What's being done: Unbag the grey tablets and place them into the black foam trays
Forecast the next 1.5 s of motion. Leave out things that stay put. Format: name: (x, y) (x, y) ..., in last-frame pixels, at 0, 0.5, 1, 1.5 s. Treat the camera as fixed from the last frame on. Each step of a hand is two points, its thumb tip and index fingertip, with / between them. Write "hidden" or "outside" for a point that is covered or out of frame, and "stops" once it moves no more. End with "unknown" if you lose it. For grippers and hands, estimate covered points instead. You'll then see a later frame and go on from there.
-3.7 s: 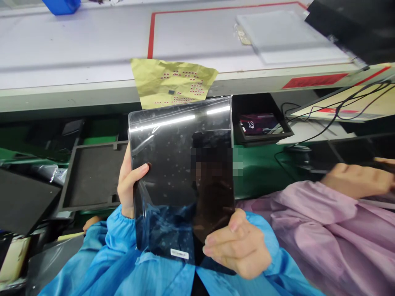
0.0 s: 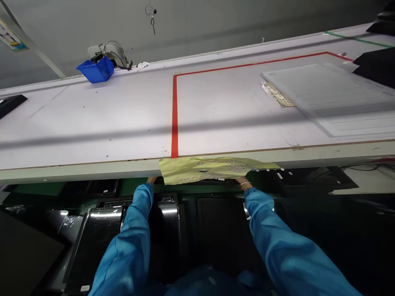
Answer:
black foam tray loaded with wrapped tablets: hidden (175, 202) (123, 258) (127, 256)

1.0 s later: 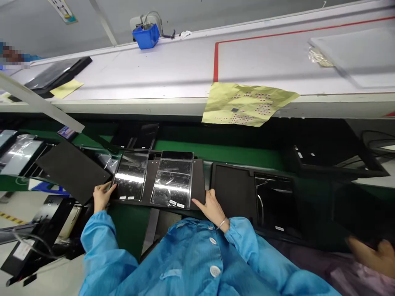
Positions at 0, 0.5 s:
right hand: (194, 196)/(201, 192) (160, 188)/(172, 168)

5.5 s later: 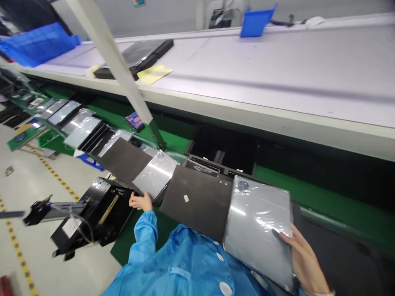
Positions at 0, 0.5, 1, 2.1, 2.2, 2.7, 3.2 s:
black two-slot foam tray: (221, 151) (231, 150) (239, 153) (259, 149) (252, 152) (255, 176) (239, 202)
grey tablet with loose protective film: (239, 153) (239, 153) (250, 163) (272, 159) (269, 159) (286, 190) (266, 215)
light blue-grey wrapped tablet: (206, 144) (215, 143) (220, 145) (241, 139) (236, 140) (229, 156) (217, 187)
grey tablet in clear bag: (259, 230) (265, 231) (262, 227) (258, 219) (258, 219) (258, 219) hidden
left hand: (146, 187)/(138, 187) (197, 143)/(194, 140) (207, 139)/(205, 140) (213, 135)/(213, 138) (214, 136)/(213, 140) (191, 167)/(187, 160) (229, 195)/(219, 171)
right hand: (280, 231)/(280, 223) (291, 228)/(287, 218) (296, 219)/(288, 215) (314, 182)/(315, 181) (302, 167)/(300, 169) (338, 219)/(335, 211) (242, 207)/(272, 192)

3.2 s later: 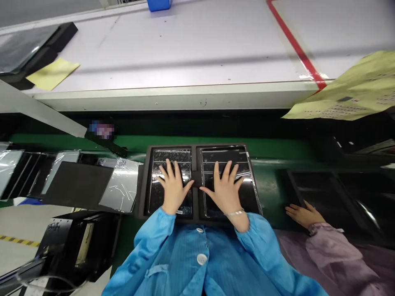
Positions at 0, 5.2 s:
black two-slot foam tray: (196, 184) (204, 190)
grey tablet with loose protective film: (227, 181) (247, 196)
light blue-grey wrapped tablet: (171, 181) (84, 182)
left hand: (190, 180)/(176, 162) (92, 163)/(83, 160)
right hand: (204, 186)/(219, 164) (230, 187)/(251, 168)

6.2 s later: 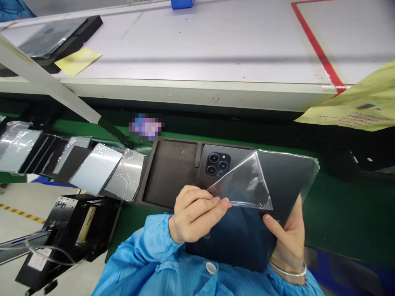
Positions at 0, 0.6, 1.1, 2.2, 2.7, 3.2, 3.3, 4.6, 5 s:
grey tablet with loose protective film: (253, 206) (263, 222) (254, 226) (238, 216) (234, 223) (232, 222) (229, 214) (295, 228) (278, 238)
left hand: (227, 202)/(230, 208) (205, 194)/(212, 192) (202, 198)/(209, 195) (226, 207)/(230, 207) (174, 195)/(168, 184) (185, 218)/(171, 199) (210, 229)/(192, 211) (184, 198)/(188, 195) (186, 176)/(195, 171)
right hand: (260, 206)/(284, 182) (278, 231)/(326, 235) (277, 241)/(335, 241) (279, 246)/(281, 248) (280, 241)/(271, 235) (283, 242)/(267, 229) (266, 233)/(259, 222) (303, 215)/(285, 212) (292, 222)/(264, 209)

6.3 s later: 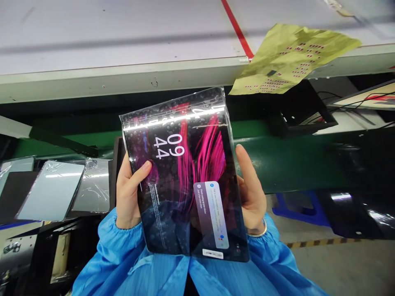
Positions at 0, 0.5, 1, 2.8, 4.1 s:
black two-slot foam tray: (118, 169) (118, 169) (118, 169) (268, 166) hidden
grey tablet with loose protective film: (185, 177) (188, 182) (186, 180) (285, 170) hidden
grey tablet in clear bag: hidden hidden hidden (192, 161) (219, 164)
black foam sheet with small sticker: hidden hidden hidden (142, 181) (154, 171)
left hand: (153, 158)/(143, 138) (156, 159)/(149, 139) (154, 162)/(143, 138) (248, 187)/(240, 167) (117, 192)/(117, 188)
right hand: (216, 199)/(239, 148) (214, 196)/(235, 141) unknown

